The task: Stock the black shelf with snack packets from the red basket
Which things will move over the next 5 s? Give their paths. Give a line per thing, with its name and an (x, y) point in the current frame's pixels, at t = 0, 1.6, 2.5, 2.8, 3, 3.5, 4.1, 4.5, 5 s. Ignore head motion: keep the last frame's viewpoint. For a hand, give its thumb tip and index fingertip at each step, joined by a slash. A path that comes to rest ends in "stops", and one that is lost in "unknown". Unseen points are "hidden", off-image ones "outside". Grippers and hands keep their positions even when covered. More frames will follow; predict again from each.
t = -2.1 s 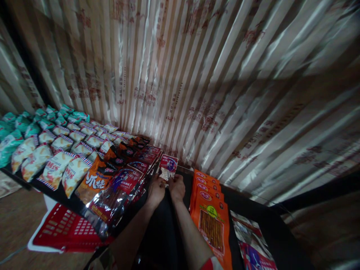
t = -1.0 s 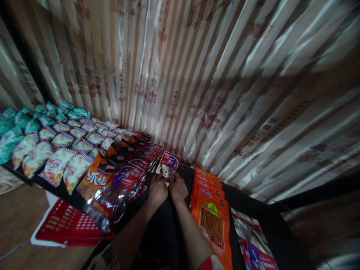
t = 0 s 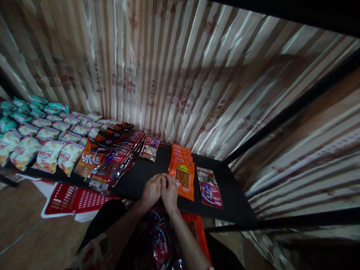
red and silver snack packet: hidden (157, 250) (160, 256) (156, 239) (156, 231) (159, 217) (160, 200) (162, 192) (160, 180)
left hand: (160, 181)/(165, 177) (151, 247)/(153, 249) (154, 229)/(149, 238) (153, 226)/(149, 231) (152, 228)/(149, 232) (154, 221)/(152, 219) (149, 207)/(148, 201) (151, 202)/(157, 195) (157, 191)/(157, 184)
right hand: (164, 178)/(161, 176) (176, 242)/(164, 248) (165, 268)/(159, 254) unknown

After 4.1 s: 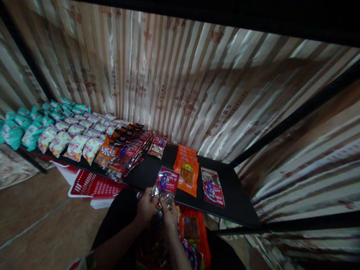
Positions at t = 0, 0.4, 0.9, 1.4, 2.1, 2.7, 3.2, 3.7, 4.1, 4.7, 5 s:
red and silver snack packet: (165, 191) (167, 183) (166, 173) (161, 169) (163, 162) (161, 157) (161, 155) (160, 155) (158, 154) (158, 151) (158, 150)
left hand: (155, 195)/(155, 191) (157, 191)/(162, 186) (163, 182)/(163, 176) (164, 173)/(164, 171) (163, 160)/(164, 161) (158, 155)/(159, 156) (157, 154)/(158, 155) unknown
right hand: (162, 197)/(163, 194) (163, 191)/(164, 189) (162, 184)/(162, 179) (158, 184)/(161, 172) (168, 167)/(170, 167) (164, 159)/(165, 162) (163, 155)/(164, 157) (164, 155)/(164, 156) (162, 153)/(162, 154) stops

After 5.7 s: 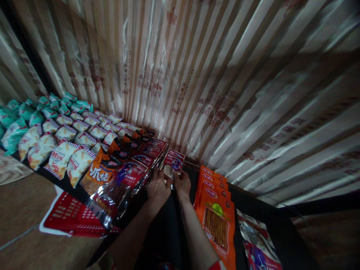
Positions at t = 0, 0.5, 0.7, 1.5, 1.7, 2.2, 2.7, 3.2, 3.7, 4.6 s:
left hand: (167, 180)/(164, 170) (167, 180)/(165, 173) (166, 180)/(168, 177) (166, 180)/(169, 176) (166, 180)/(169, 175) (165, 181)/(168, 175) (165, 180)/(168, 174) (167, 180)/(169, 175) (169, 181)/(172, 174) (166, 179)/(167, 169)

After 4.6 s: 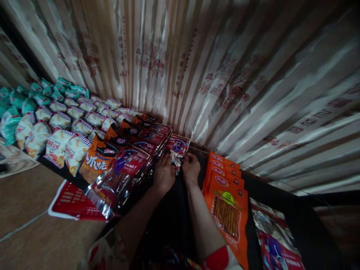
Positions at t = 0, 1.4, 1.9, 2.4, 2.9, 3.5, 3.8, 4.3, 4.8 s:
left hand: (171, 166)/(172, 156) (172, 166)/(174, 158) (170, 165)/(177, 159) (170, 165)/(176, 159) (170, 165)/(176, 158) (169, 165)/(173, 155) (169, 165)/(173, 156) (170, 165)/(177, 158) (178, 184)/(191, 179)
right hand: (187, 157)/(186, 153) (185, 154)/(183, 154) (187, 154)/(184, 154) (182, 153)/(183, 147) (175, 150)/(173, 148) (174, 150)/(174, 148) (174, 150)/(174, 148) (178, 152)/(177, 149) (190, 179)/(185, 171)

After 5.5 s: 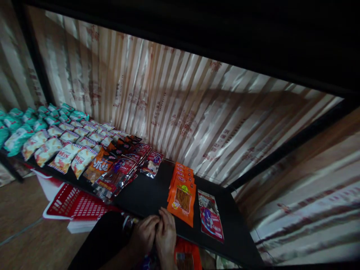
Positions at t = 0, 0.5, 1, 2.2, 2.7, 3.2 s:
red and silver snack packet: hidden (149, 261) (148, 268) (153, 269) (158, 261) (161, 257)
left hand: (154, 228)/(163, 220) outside/(157, 260) (136, 262)/(143, 252) (143, 262)/(147, 269) (148, 244)/(149, 251) (152, 240)/(152, 244)
right hand: (163, 220)/(158, 212) (156, 266)/(154, 245) outside/(153, 259) (167, 256)/(174, 244) (158, 265)/(153, 260) (158, 267)/(154, 262)

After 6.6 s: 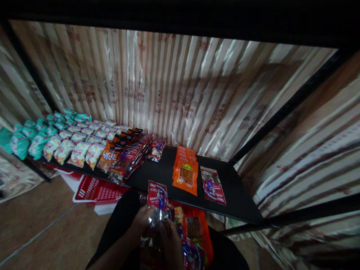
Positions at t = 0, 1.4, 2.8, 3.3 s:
red and silver snack packet: (156, 210) (154, 218) (150, 217) (147, 209)
left hand: (156, 206)/(157, 211) (155, 202)/(156, 203) (149, 210)/(153, 209) (145, 204)/(147, 204)
right hand: (161, 223)/(161, 219) (158, 216)/(155, 214) (159, 211)/(154, 211) (151, 212)/(148, 214)

